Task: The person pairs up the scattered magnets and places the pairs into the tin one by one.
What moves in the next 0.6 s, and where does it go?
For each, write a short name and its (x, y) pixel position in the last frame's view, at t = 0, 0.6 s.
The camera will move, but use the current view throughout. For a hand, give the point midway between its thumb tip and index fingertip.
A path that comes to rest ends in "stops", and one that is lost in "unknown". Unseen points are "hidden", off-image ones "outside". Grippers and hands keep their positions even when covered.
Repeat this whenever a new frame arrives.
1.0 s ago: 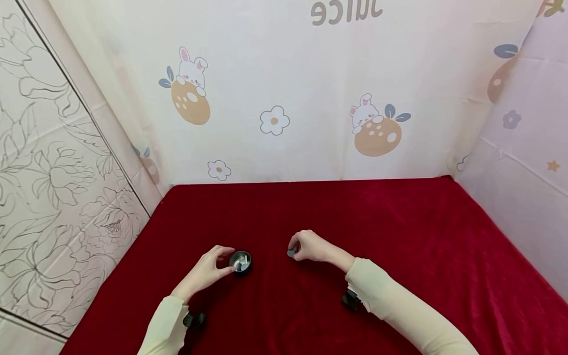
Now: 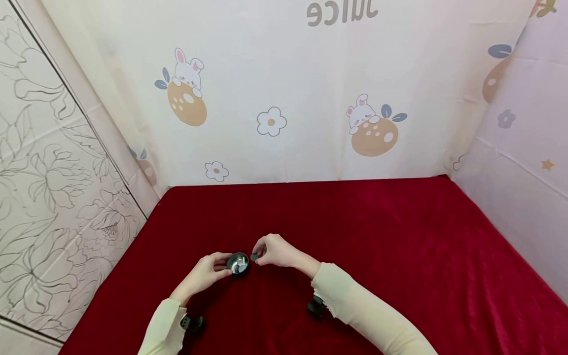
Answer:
pair of dark gray round magnets: (254, 257) (239, 260)
right hand: (263, 259) (248, 264)

